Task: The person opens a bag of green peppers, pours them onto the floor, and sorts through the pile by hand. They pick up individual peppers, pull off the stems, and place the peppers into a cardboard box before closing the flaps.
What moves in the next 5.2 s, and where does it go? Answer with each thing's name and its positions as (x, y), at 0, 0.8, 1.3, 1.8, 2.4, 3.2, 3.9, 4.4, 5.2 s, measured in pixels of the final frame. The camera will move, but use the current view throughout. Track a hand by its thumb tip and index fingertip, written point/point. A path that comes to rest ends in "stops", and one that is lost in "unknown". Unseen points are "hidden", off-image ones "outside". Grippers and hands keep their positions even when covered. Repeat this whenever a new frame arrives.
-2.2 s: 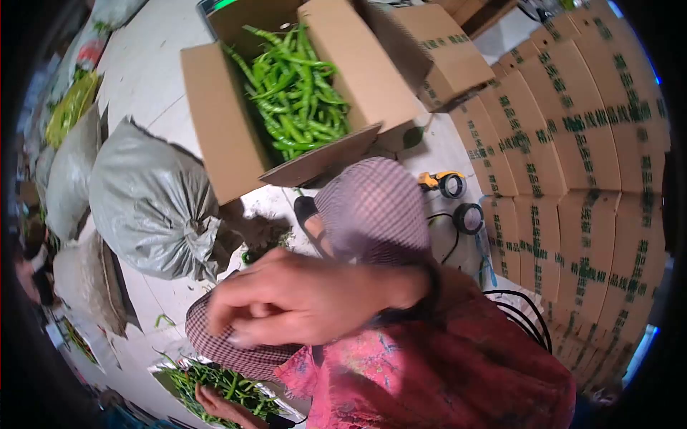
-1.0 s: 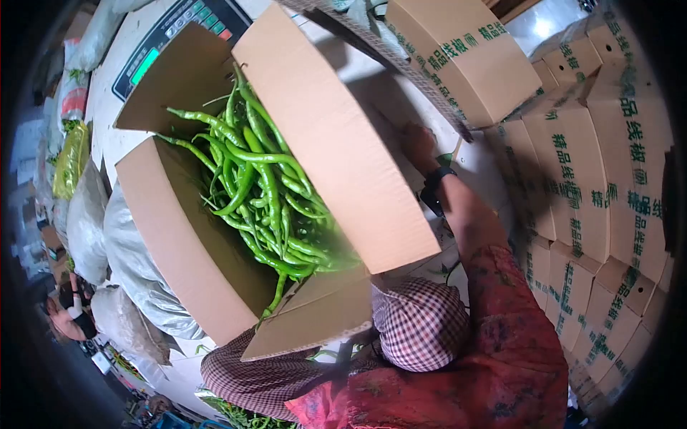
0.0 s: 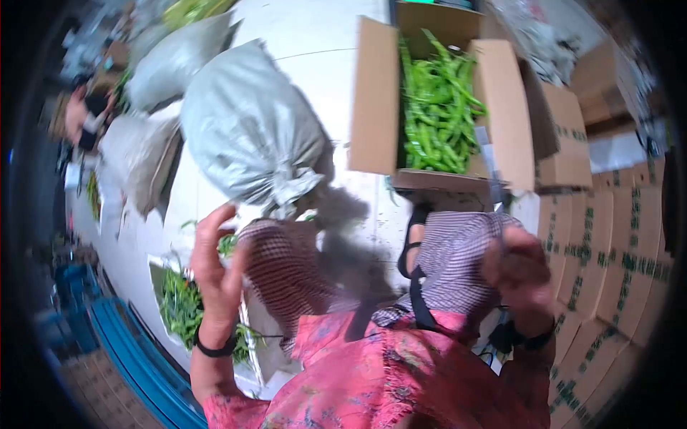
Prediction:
pale green woven sack: (252, 129) (244, 140) (246, 141) (248, 149) (236, 139) (248, 149) (261, 139) (265, 147) (266, 166)
small knife: (493, 177) (218, 179) (233, 175) (195, 171) (202, 192) (199, 155) hidden hidden hidden
left hand: (247, 242)/(230, 213) (220, 191)/(228, 185) (243, 186)/(239, 172) (211, 178)/(214, 173) (215, 198)/(218, 198) (197, 158)/(199, 151) (218, 123)/(218, 111) (234, 152)/(243, 142) (278, 233)/(287, 220)
right hand: (502, 257)/(503, 261) (287, 203)/(295, 207) (283, 169)/(278, 171) (299, 176)/(301, 159) (242, 167)/(238, 175) (296, 226)/(296, 219) (328, 272)/(323, 264) (310, 254)/(311, 247) (333, 277)/(327, 268)

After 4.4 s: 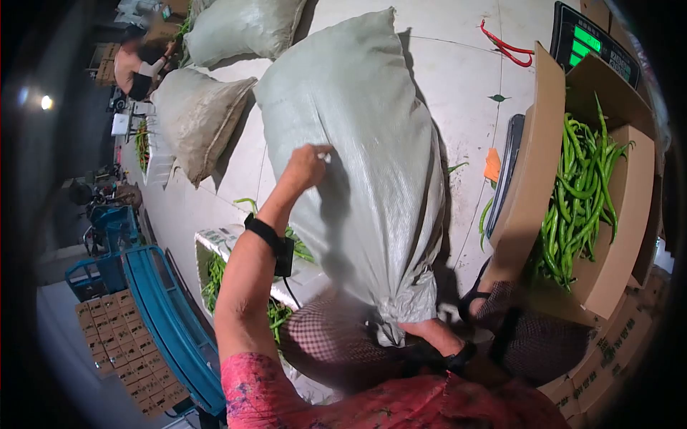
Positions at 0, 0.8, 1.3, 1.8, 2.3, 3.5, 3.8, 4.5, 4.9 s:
pale green woven sack: (360, 161) (363, 225) (382, 269) (400, 290) (382, 278) (380, 286) (380, 287) (382, 295) (382, 303)
left hand: (320, 163)/(331, 150) (360, 276)/(372, 260) (360, 312)/(375, 295) (364, 298)/(376, 279) (395, 325)/(400, 317) (411, 335)/(409, 313) (410, 358)/(414, 339) (412, 368)/(420, 347) (420, 363)/(429, 347)
right hand: (391, 307)/(392, 296) (408, 336)/(403, 322) (411, 348)/(403, 340) (412, 365)/(403, 353) (411, 350)/(409, 334) (434, 336)/(435, 317) (431, 338)/(435, 325) (443, 331)/(444, 324) (446, 338)/(444, 324)

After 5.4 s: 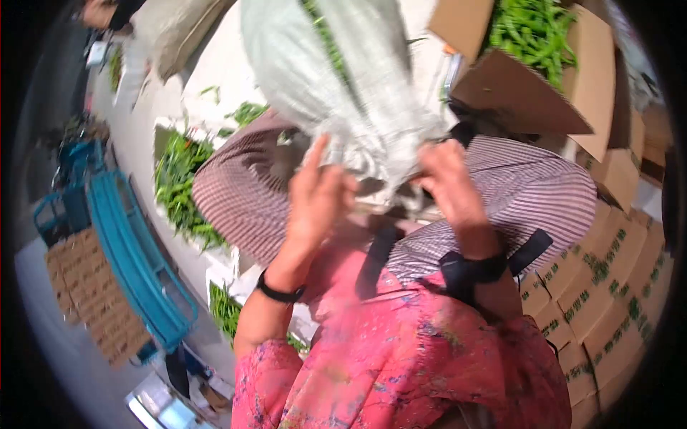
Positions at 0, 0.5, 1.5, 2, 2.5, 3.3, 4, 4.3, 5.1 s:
pale green woven sack: (338, 75) (484, 7) (301, 28) (313, 56) (313, 38) (318, 44) (318, 55) (326, 67) (305, 23)
left hand: (341, 173)/(341, 150) (470, 153)/(472, 125) (298, 114)/(304, 76) (256, 79)/(241, 51) (239, 92)/(241, 90) (235, 80)/(237, 56) (267, 108)/(265, 100) (283, 128)/(289, 132) (277, 93)/(284, 92)
right hand: (426, 154)/(413, 147) (619, 249)/(607, 236) (375, 156)/(379, 151) (400, 47)/(424, 46) (398, 51)/(414, 57) (428, 19)/(436, 25) (389, 60)/(401, 55) (407, 96)/(421, 103) (406, 59)/(402, 57)

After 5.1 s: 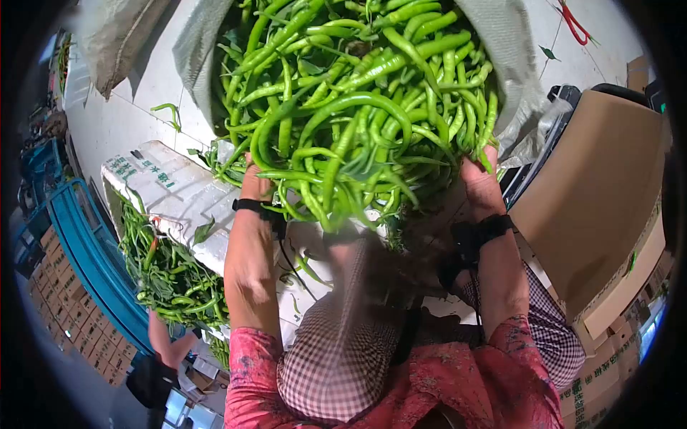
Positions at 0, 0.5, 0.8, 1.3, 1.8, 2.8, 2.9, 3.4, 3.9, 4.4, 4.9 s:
pale green woven sack: (354, 91) (360, 83) (582, 110) stops
bunch of long curved green peppers: hidden hidden hidden hidden hidden hidden hidden (328, 190) (297, 379) hidden outside
left hand: (270, 149)/(279, 141) (246, 137)/(254, 133) (239, 151)/(242, 143) (341, 227)/(340, 210) (343, 254)/(346, 245) (347, 157)/(323, 110) (353, 168)/(337, 124) (355, 206)/(349, 174) (325, 405)/(304, 341) unknown
right hand: (468, 136)/(462, 129) (478, 106)/(467, 101) (462, 173)/(458, 175) (390, 233)/(391, 222) (395, 215)/(394, 210) (427, 208)/(437, 191) (441, 211)/(447, 193) unknown

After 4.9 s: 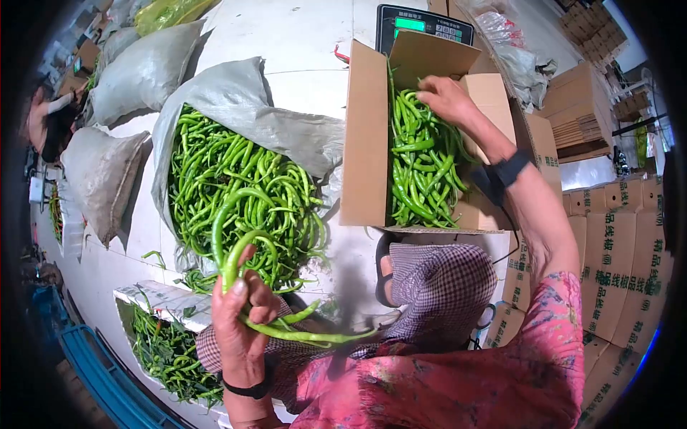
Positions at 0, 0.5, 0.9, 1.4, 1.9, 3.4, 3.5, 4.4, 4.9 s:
bunch of long curved green peppers: (236, 279) (250, 262) (244, 265) (254, 269) (260, 274) (284, 323) (287, 320) (304, 294) (335, 284)
single long green pepper: hidden (394, 95) (449, 39) (398, 103) hidden hidden hidden hidden hidden
left hand: (239, 281)/(247, 248) (255, 260)/(260, 237) (245, 264)/(253, 236) (264, 264)/(266, 242) (257, 270)/(268, 239) (272, 337)/(277, 299) (272, 335)/(273, 299) (283, 295)/(291, 280) (291, 296)/(293, 284)
right hand: (417, 96)/(423, 88) (395, 76)/(393, 75) (460, 31)/(459, 29) (409, 128)/(409, 116) (418, 130)/(412, 111) (318, 367)/(305, 357) (328, 358)/(317, 350) (316, 327)/(311, 301) (334, 296)/(316, 291)

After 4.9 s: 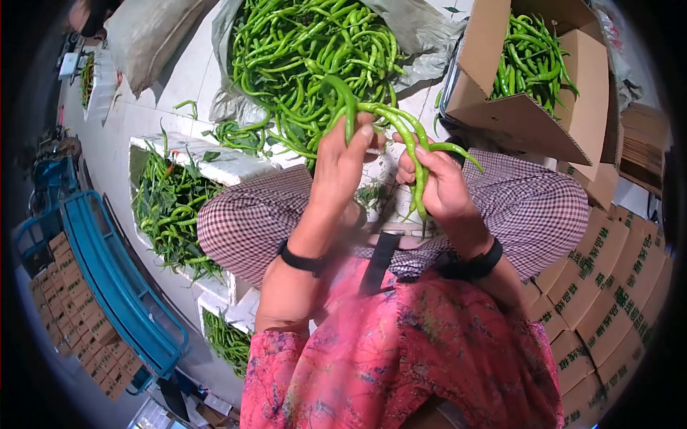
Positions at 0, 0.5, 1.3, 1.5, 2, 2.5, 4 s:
bunch of long curved green peppers: (413, 145) (425, 141) (536, 99) stops
handful of green peppers: hidden hidden hidden hidden (314, 86) (326, 52) (308, 39)
left hand: (369, 128)/(371, 120) (410, 207)/(415, 177) (229, 156)/(232, 119) (276, 133)/(271, 108) (317, 125)/(302, 87) (342, 65)/(319, 54) (308, 59)/(297, 40)
right hand: (420, 148)/(396, 138) (431, 141)/(415, 126) (573, 107)/(563, 71) (474, 173)/(457, 147) (381, 109)/(380, 111) (387, 51)/(384, 60) (375, 61)/(370, 59)

